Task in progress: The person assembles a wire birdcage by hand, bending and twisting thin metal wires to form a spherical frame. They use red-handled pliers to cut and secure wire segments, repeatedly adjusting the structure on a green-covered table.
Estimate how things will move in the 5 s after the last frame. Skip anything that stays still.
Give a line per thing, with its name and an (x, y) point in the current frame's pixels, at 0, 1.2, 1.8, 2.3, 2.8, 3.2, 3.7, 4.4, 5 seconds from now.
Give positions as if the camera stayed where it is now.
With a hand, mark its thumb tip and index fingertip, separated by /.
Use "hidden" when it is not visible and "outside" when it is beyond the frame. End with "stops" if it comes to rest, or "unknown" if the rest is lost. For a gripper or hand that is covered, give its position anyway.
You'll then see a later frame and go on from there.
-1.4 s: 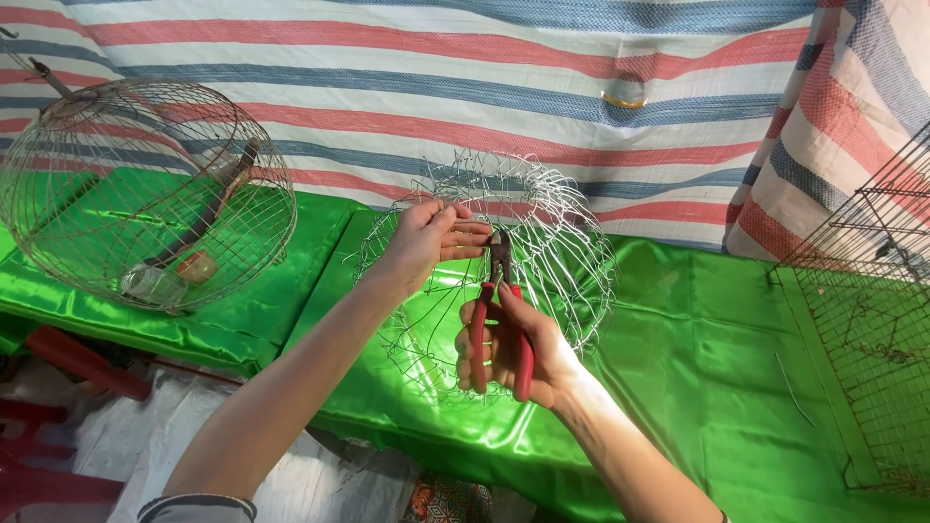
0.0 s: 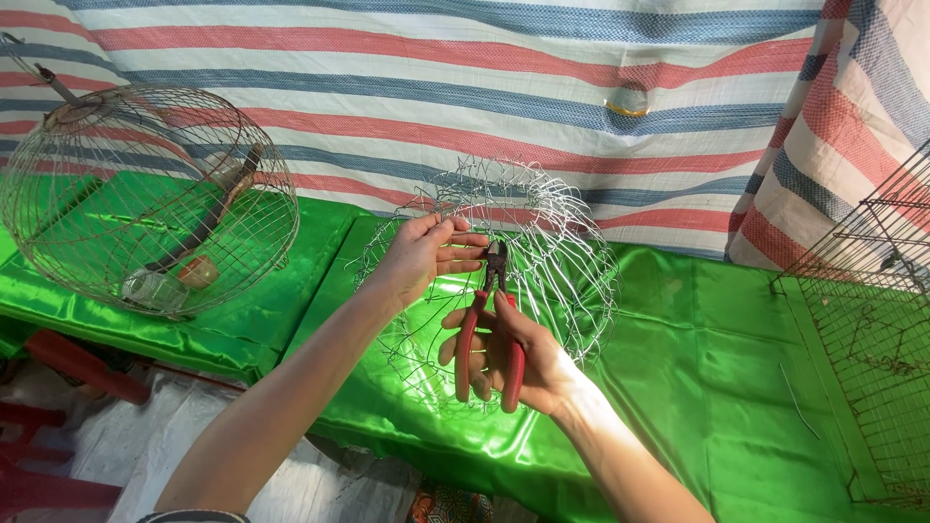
red-handled pliers: (494, 305) (458, 305) (450, 301) (450, 294) (450, 292) (451, 292) (457, 291) (472, 284) (511, 300)
unfinished silver wire cage frame: (491, 280) (497, 282) (502, 281) (506, 281) (506, 281) (511, 281) (510, 281) stops
left hand: (448, 221)/(466, 226) (448, 225)/(461, 232) (447, 225)/(459, 233) (446, 227)/(459, 235) (446, 228)/(460, 235) (452, 225)/(466, 232) (445, 223)/(457, 229) (463, 245)/(451, 251) (485, 255)/(488, 294)
right hand: (501, 294)/(448, 321) (429, 301)/(417, 324) (426, 286)/(410, 312) (428, 276)/(409, 309) (428, 269)/(410, 305) (433, 265)/(410, 301) (437, 276)/(414, 301) (466, 272)/(435, 280) (503, 285)/(474, 291)

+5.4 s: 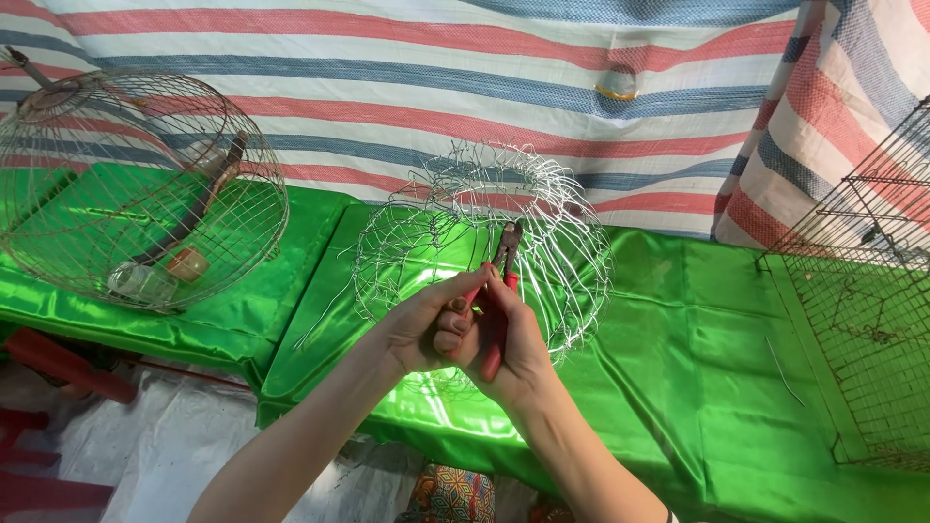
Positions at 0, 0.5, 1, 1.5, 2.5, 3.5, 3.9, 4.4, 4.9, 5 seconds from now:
red-handled pliers: (497, 285) (478, 299) (482, 296) (478, 304) (493, 280) (501, 303) (583, 326) (671, 339) (659, 349) (650, 331)
left hand: (484, 265)/(465, 306) (505, 350)/(461, 302) (519, 366)/(432, 294) (488, 356)/(444, 309) (467, 300)/(443, 277) (453, 217)/(472, 217) (451, 221)/(468, 220) (450, 218)/(466, 220) stops
right hand: (491, 274)/(465, 293) (472, 288)/(443, 308) (457, 289)/(440, 310) (446, 304)/(440, 327) (474, 276)/(455, 314) (477, 295)/(437, 312) (552, 342)/(522, 349) (653, 347)/(678, 338) (643, 360)/(666, 341) (649, 337)/(668, 316)

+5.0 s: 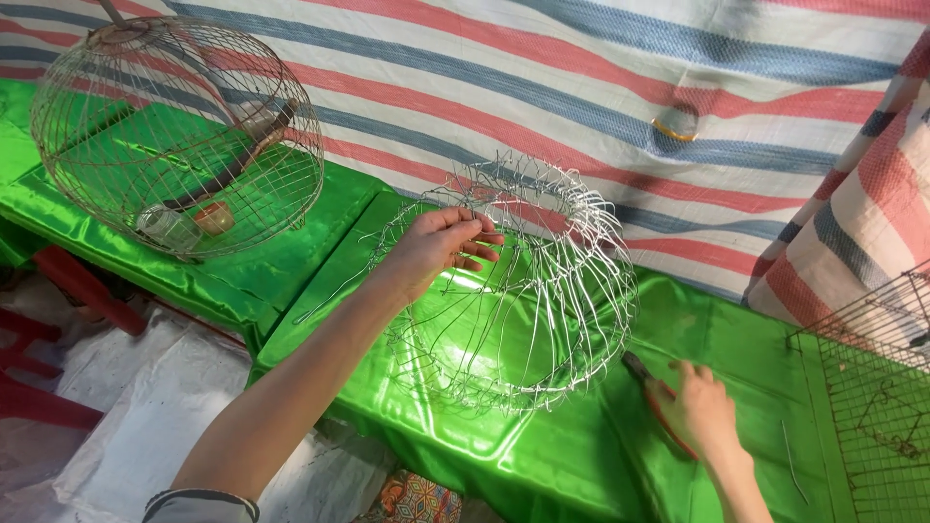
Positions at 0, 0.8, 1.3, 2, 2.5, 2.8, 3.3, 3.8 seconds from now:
unfinished silver wire cage frame: (509, 283) (490, 268) (493, 275) (505, 273) stops
left hand: (481, 231)/(491, 235) (490, 217)/(497, 226) (527, 200)/(535, 208) (555, 204)/(553, 213) (579, 197)/(599, 199) (605, 204)/(590, 204) (494, 210)/(490, 230) (506, 211)/(513, 204)
right hand: (650, 381)/(673, 365) (531, 240)/(532, 236) (531, 252)/(529, 249) (523, 256)/(522, 255) (540, 248)/(536, 252) (540, 243)/(530, 248) (547, 246)/(532, 243) (543, 239)/(533, 245)

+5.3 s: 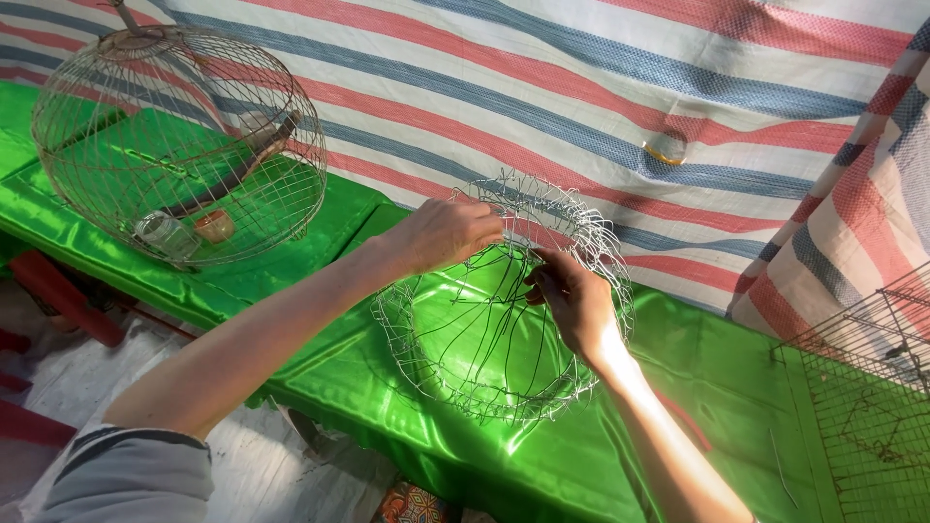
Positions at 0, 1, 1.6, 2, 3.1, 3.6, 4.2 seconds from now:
red-handled pliers: (674, 414) (674, 414) (674, 414) (621, 411) (698, 395) (560, 326) (542, 318)
unfinished silver wire cage frame: (503, 298) (499, 294) (490, 297) (482, 301) (500, 299) (512, 295) (510, 294)
left hand: (497, 235)/(496, 235) (532, 257)/(530, 254) (518, 254)/(515, 273) (516, 257)/(510, 275) (526, 254)/(529, 260) stops
right hand: (542, 279)/(533, 253) (595, 299)/(585, 288) (647, 405)/(658, 394) (639, 419)/(657, 416) (693, 391)/(682, 379) (531, 343)/(513, 351) (526, 329)/(505, 353)

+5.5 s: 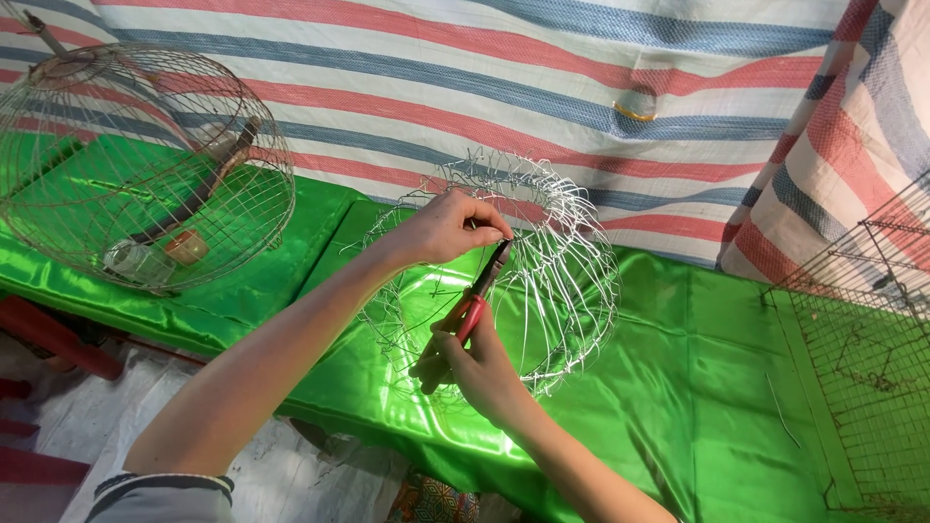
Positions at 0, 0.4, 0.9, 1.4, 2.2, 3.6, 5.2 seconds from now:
red-handled pliers: (472, 304) (459, 299) (461, 300) (462, 300) (464, 300) (483, 295) (491, 286)
unfinished silver wire cage frame: (491, 279) (490, 277) (489, 276) (490, 275) (490, 277) (481, 273) (491, 254)
left hand: (494, 243)/(502, 242) (494, 239)/(504, 240) (496, 248)/(513, 244) (494, 243)/(513, 238) (493, 241)/(510, 239) (519, 221)/(474, 231) (523, 347)/(456, 281)
right hand: (426, 337)/(436, 321) (413, 321)/(424, 316) (420, 325)/(426, 318) (422, 328)/(428, 316) (428, 320)/(432, 310) (472, 298)/(443, 301) (468, 324)/(447, 328)

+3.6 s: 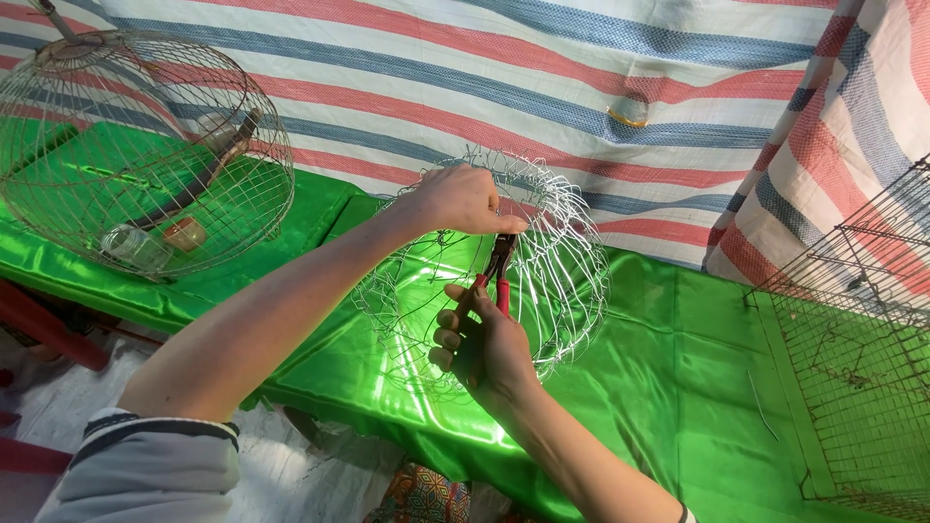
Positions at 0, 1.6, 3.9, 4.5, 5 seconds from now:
red-handled pliers: (490, 291) (496, 283) (511, 269) (485, 286) (478, 300)
unfinished silver wire cage frame: (484, 272) (494, 253) stops
left hand: (525, 220)/(481, 229) (529, 342)/(462, 277) (542, 315)/(505, 281) (505, 312)/(489, 288) (504, 321)/(488, 298)
right hand: (479, 293)/(450, 295) (471, 320)/(449, 324) unknown

